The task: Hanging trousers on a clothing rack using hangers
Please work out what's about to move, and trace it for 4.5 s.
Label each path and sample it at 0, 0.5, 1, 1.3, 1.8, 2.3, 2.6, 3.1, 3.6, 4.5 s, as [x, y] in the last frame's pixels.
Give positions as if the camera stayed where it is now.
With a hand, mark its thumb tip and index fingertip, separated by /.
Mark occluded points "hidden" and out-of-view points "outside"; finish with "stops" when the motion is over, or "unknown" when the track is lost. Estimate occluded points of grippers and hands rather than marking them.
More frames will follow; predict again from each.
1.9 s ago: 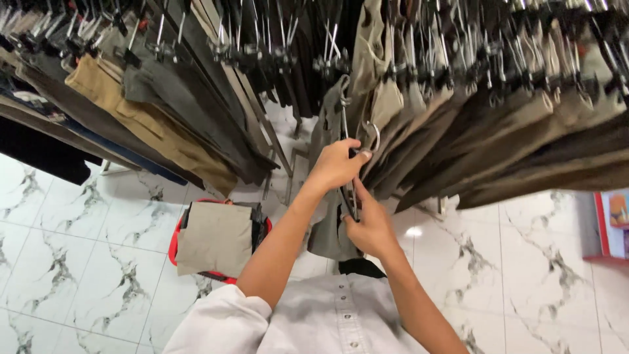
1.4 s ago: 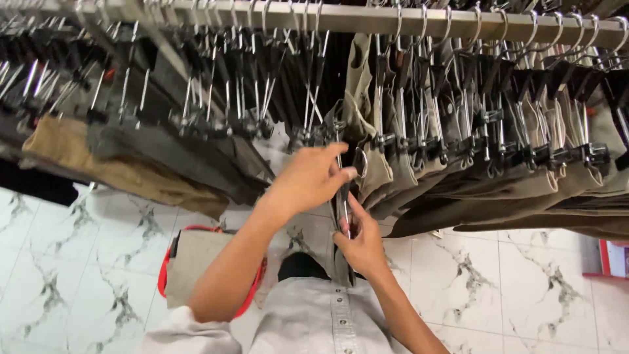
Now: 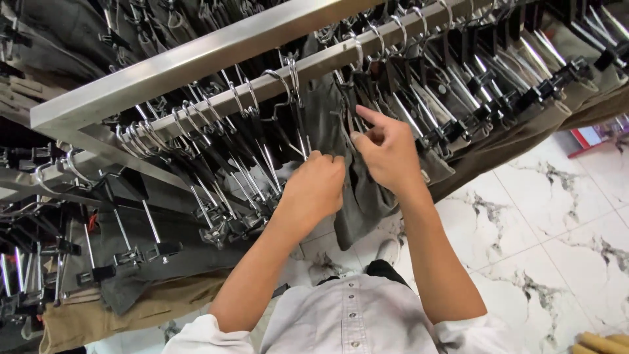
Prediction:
grey trousers on clip hanger: [349, 162] [343, 148] [340, 148] [345, 167] [331, 162] [343, 167] stops
empty black clip hanger: [290, 138] [290, 138] [296, 140] [294, 143] [295, 140] [307, 145] [313, 145] [318, 141] [324, 146] [326, 144]
empty black clip hanger: [304, 136] [305, 134] [304, 137] [304, 142] [304, 140] [301, 145] [304, 149] [308, 149] [327, 153] [297, 156]
left hand: [333, 183]/[331, 183] [338, 182]/[336, 178] [334, 178]/[341, 159] [333, 176]/[339, 159] [341, 184]/[341, 160] [338, 184]/[340, 170] [330, 184]/[342, 172] [331, 209]/[320, 168] [317, 181]/[325, 162] [317, 198]/[290, 170]
right hand: [356, 141]/[355, 113] [343, 130]/[348, 108] [344, 212]/[362, 171] [366, 200]/[366, 193] [366, 219]/[370, 224] [368, 214]/[364, 214] [371, 191]/[391, 170] [350, 188]/[337, 158] [336, 191]/[333, 173] [338, 212]/[346, 180]

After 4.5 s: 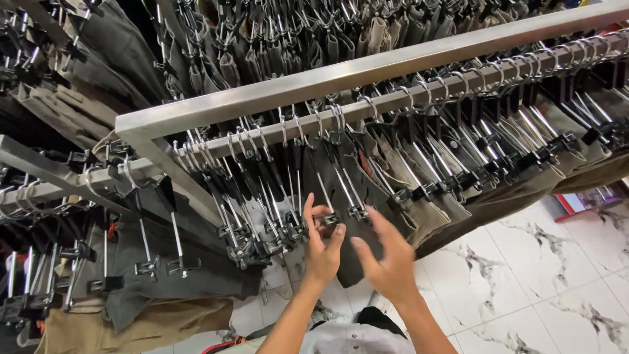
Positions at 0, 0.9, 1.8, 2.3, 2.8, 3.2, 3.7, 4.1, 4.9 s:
left hand: [339, 225]/[314, 196] [345, 277]/[334, 245] unknown
right hand: [359, 240]/[368, 211] [394, 260]/[392, 237] unknown

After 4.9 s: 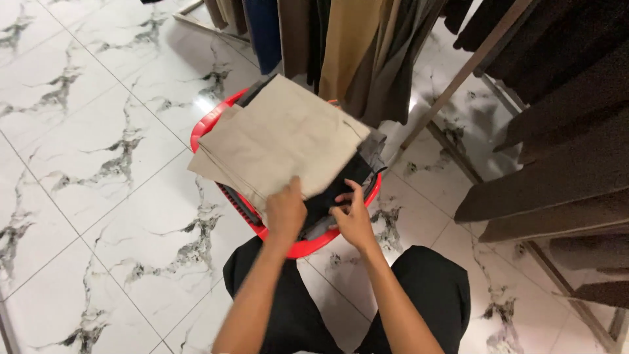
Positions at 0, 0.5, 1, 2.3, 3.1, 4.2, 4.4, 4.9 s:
beige trousers with yellow tags: [278, 141] [290, 159] [303, 165] [280, 158] [294, 145] [279, 160] [278, 159] [272, 158]
left hand: [295, 196]/[295, 180] [287, 188]/[287, 175] [292, 195]/[275, 167] [263, 175]/[271, 173] [311, 220]/[283, 174] [281, 205]/[264, 185] [256, 191]/[248, 187] [247, 231]/[263, 262]
right hand: [334, 211]/[346, 183] [345, 190]/[337, 188] [297, 188]/[336, 157] [298, 181]/[325, 160] [338, 175]/[341, 160] [247, 250]/[240, 213] [280, 219]/[276, 177] [284, 222]/[271, 210]

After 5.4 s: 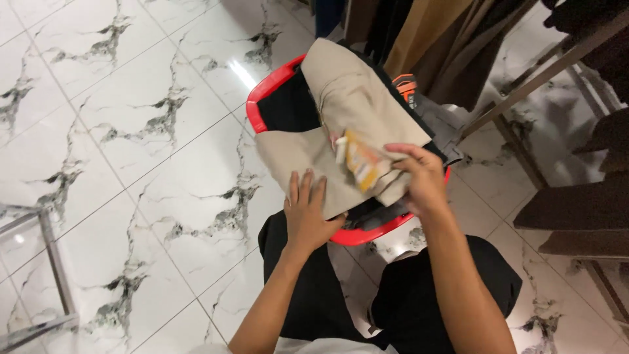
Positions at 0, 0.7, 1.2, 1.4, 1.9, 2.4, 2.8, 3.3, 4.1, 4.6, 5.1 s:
beige trousers with yellow tags: [346, 133] [348, 127] [351, 129] [350, 127] [357, 119] [360, 139] [364, 125] outside hidden hidden hidden
left hand: [343, 216]/[325, 180] [331, 210]/[333, 181] [330, 141]/[329, 151] [346, 140]/[343, 146] [379, 172]/[389, 138] [415, 174]/[417, 130] [419, 190]/[405, 133] [478, 210]/[452, 91] unknown
right hand: [400, 168]/[392, 147] [398, 178]/[384, 155] [391, 168]/[385, 151] [394, 170]/[378, 151] [405, 142]/[412, 114] [425, 163]/[421, 169] [420, 119]/[418, 116] outside unknown

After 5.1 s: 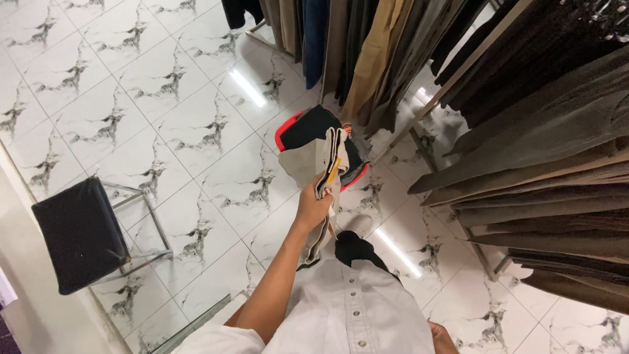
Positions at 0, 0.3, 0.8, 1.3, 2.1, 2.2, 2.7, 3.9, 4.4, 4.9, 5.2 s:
beige trousers with yellow tags: [324, 177] [327, 179] [379, 187] [427, 167] [480, 159] [485, 160] [462, 164] [508, 236] [563, 278] [575, 291] [553, 269]
left hand: [329, 194]/[331, 170] [335, 197]/[334, 173] [363, 213]/[375, 192] [330, 161]/[323, 153] [401, 86]/[404, 109] [416, 84]/[406, 96] [394, 92]/[393, 95] [547, 239]/[549, 212] [570, 284]/[584, 265] [590, 293]/[612, 267] [583, 264]/[599, 247]
right hand: [412, 330]/[402, 326] [423, 274]/[419, 268] [404, 180]/[402, 161] [528, 95]/[512, 104] [579, 125]/[572, 160] [591, 125]/[577, 165] [562, 133]/[558, 170] [619, 261]/[564, 274] outside [627, 299]/[614, 268] [559, 283]/[581, 279]

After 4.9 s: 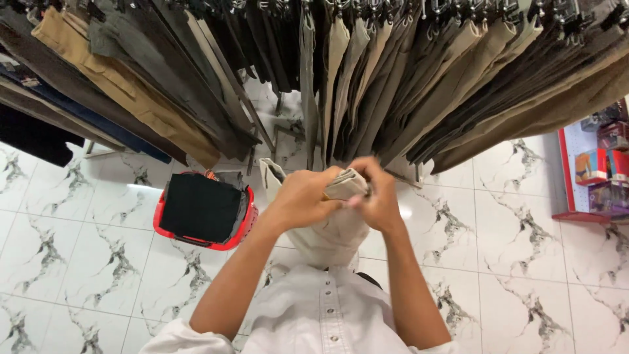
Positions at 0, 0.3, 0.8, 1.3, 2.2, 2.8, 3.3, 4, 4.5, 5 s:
beige trousers with yellow tags: [329, 216] [308, 212] [288, 199] [270, 194] [266, 209] [265, 208] [266, 209] [264, 201] [254, 204] [264, 203]
left hand: [343, 208]/[342, 177] [312, 196]/[309, 177] [285, 184]/[278, 172] [254, 180]/[258, 166] [240, 191]/[243, 176] [237, 184]/[238, 165] [234, 184]/[231, 165] [212, 184]/[208, 163] [200, 192]/[204, 171] [211, 191]/[213, 172]
right hand: [343, 202]/[348, 175] [332, 213]/[343, 197] [330, 211]/[328, 211] [311, 211]/[310, 203] [309, 222]/[307, 219] [307, 214]/[301, 212] [315, 225]/[313, 218] [337, 203]/[335, 207] [319, 208]/[315, 208] [348, 209]/[345, 208]

